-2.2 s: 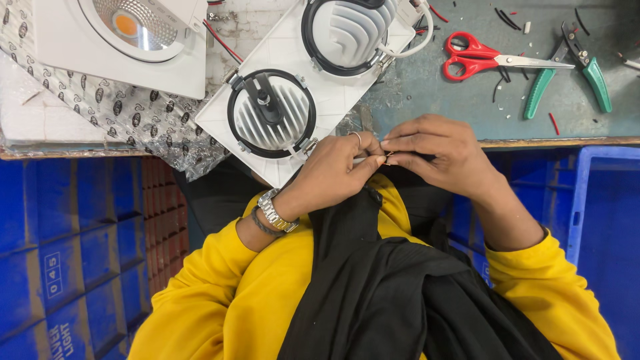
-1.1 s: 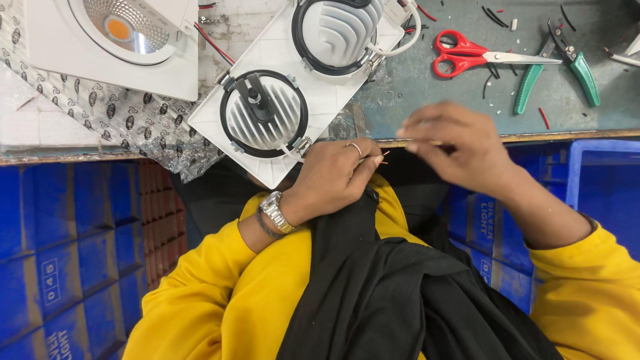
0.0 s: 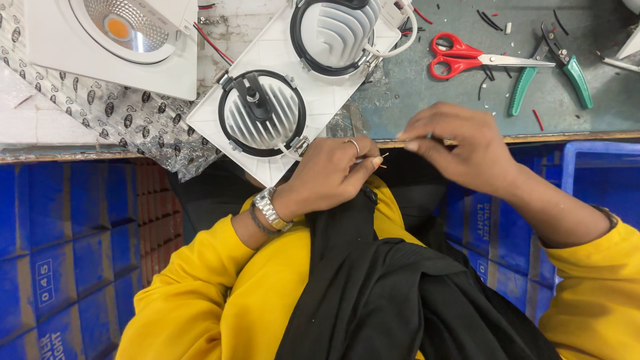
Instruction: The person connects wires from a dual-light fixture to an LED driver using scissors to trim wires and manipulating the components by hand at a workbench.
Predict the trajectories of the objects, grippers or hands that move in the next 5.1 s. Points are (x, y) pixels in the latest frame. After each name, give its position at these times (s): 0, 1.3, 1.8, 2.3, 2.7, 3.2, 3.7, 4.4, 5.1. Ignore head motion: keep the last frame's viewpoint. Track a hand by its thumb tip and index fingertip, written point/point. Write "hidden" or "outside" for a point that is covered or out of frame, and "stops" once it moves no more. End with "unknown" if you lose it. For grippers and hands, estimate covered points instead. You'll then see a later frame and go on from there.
white LED driver box: hidden hidden (440, 112) (397, 159) (370, 177) (386, 184) (449, 124) (389, 110) (382, 110)
left hand: (377, 162)/(372, 161) (368, 174)/(360, 170) (368, 170)/(367, 164) (368, 159)/(365, 154) (357, 171)/(355, 165) (361, 173)/(365, 159) (371, 160)/(376, 150) (358, 150)/(364, 135) (369, 157)/(371, 152)

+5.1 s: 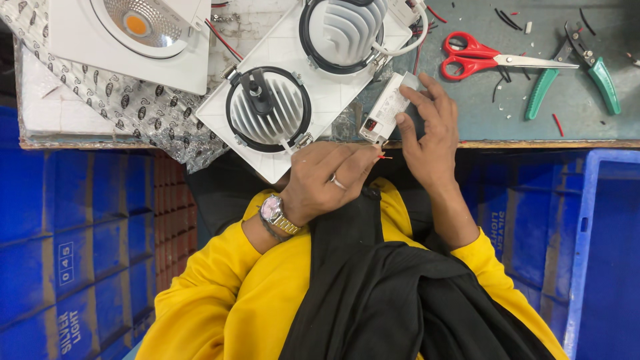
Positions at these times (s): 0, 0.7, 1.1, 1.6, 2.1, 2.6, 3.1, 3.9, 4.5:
white LED driver box: (390, 108) (388, 113) (370, 119) (371, 121) (375, 119) (364, 124) stops
red-handled scissors: (497, 60) (497, 60) (497, 60) (497, 60) (497, 60) (497, 60) (497, 60) (531, 23) (529, 81)
left hand: (372, 156)/(373, 151) (349, 155)/(351, 148) (334, 185)/(338, 179) (324, 161)/(322, 156) (326, 151)/(323, 144) (335, 153)/(331, 146) (337, 153)/(333, 151) (333, 150)/(329, 148) (333, 151)/(327, 148)
right hand: (397, 116)/(404, 91) (393, 121)/(399, 98) (376, 128)/(381, 104) (376, 131)/(387, 106) (374, 100)/(379, 71) (351, 158)/(350, 119) (349, 162)/(350, 122) (536, 51)/(538, 32) (547, 61)/(533, 39)

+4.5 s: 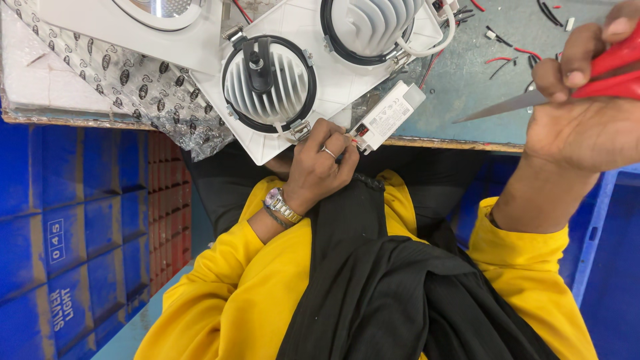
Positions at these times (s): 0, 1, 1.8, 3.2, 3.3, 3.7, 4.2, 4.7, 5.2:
red-handled scissors: (575, 88) (435, 120) (415, 122) (470, 120) (467, 119) (463, 119) (458, 121) stops
right hand: (598, 67)/(585, 41) (532, 124)/(457, 93) (493, 137)/(423, 109) (567, 144)/(501, 94) (560, 146)/(497, 95) (556, 146)/(494, 102) (555, 146)/(500, 97) (555, 150)/(504, 95) (556, 153)/(506, 94)

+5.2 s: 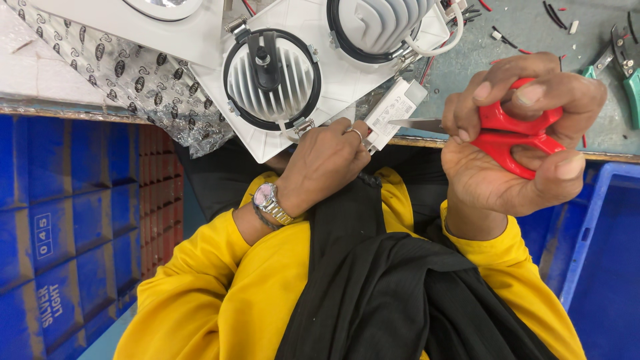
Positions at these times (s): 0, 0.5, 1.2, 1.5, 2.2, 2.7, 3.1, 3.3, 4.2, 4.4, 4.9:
red-handled scissors: (479, 126) (479, 125) (479, 125) (478, 125) (463, 134) (446, 129) (440, 129) (431, 135) (448, 141) (473, 124) (603, 120)
left hand: (361, 146)/(358, 136) (360, 142)/(357, 131) (369, 145)/(363, 134) (361, 143)/(356, 140) (353, 144)/(346, 147) (356, 136)/(353, 138) (356, 138)/(354, 137) (355, 141)/(357, 136) (360, 140)/(361, 136) (358, 137)/(362, 131) (310, 114)/(237, 37)
right hand: (578, 158)/(525, 95) (578, 158)/(523, 97) (576, 156)/(529, 94) (575, 161)/(514, 103) (578, 172)/(513, 108) (540, 157)/(489, 99) (528, 155)/(475, 104) (509, 166)/(454, 118) (537, 182)/(474, 126) (594, 155)/(525, 97) outside

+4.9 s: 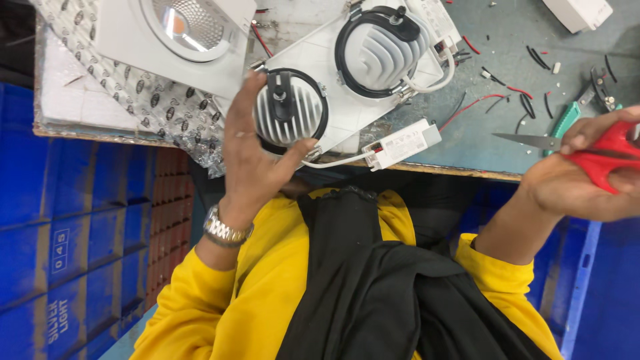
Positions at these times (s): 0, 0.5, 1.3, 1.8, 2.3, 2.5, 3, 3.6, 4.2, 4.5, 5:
white dual-light fixture: (333, 82) (335, 81) (352, 85) outside outside outside outside outside stops
white LED driver box: (403, 144) (403, 144) (419, 143) (420, 145) (407, 128) (412, 109) (420, 81) (422, 71) stops
white LED driver box: (436, 20) (436, 20) (458, 28) (456, 38) (441, 16) (441, 15) (449, 8) outside stops
red-handled scissors: (572, 148) (506, 126) (528, 122) (524, 125) (534, 127) (532, 125) (538, 128) (537, 124) outside outside hidden
left hand: (316, 138)/(259, 76) (317, 130)/(286, 78) (344, 144)/(323, 99) (364, 76)/(354, 28) (331, 1)/outside outside outside (423, 50)/outside (407, 159)/(413, 143) (437, 203)/(435, 170) (450, 244)/(438, 199)
right hand: outside/(629, 127) (488, 118)/(514, 92) (489, 108)/(519, 84) (489, 110)/(517, 85) (486, 112)/(517, 88) (484, 112)/(512, 87) (486, 112)/(507, 89) (475, 114)/(490, 89) outside outside (512, 97)/(547, 93)

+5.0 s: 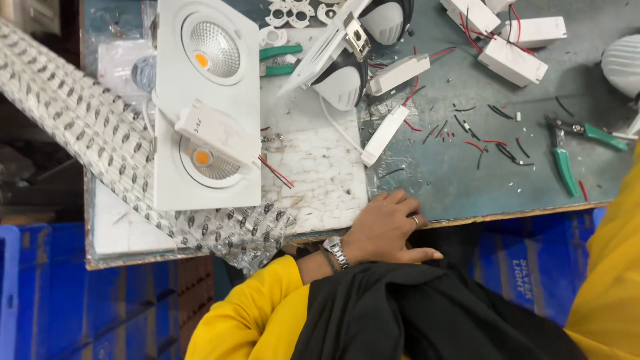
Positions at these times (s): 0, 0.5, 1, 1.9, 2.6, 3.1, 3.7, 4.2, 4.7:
red-handled scissors: hidden hidden hidden hidden (428, 253) (421, 221) (420, 230) (410, 236) (416, 223)
white dual-light fixture: (625, 70) hidden hidden (406, 155) (416, 180) (430, 140) (407, 155) (375, 157) (374, 160)
left hand: (437, 261)/(420, 224) (414, 268)/(387, 240) (443, 186)/(441, 170) (361, 155)/(377, 152) (378, 156)/(385, 153) (383, 128)/(371, 96) (405, 204)/(400, 179) (379, 228)/(368, 212) (387, 220)/(371, 196)
right hand: (449, 130)/(477, 122) (383, 159)/(402, 146) (329, 187)/(340, 172) (416, 194)/(424, 183) (420, 228)/(408, 226) (409, 187)/(397, 196) (405, 199)/(396, 207) (383, 210)/(381, 227) (385, 194)/(386, 213)

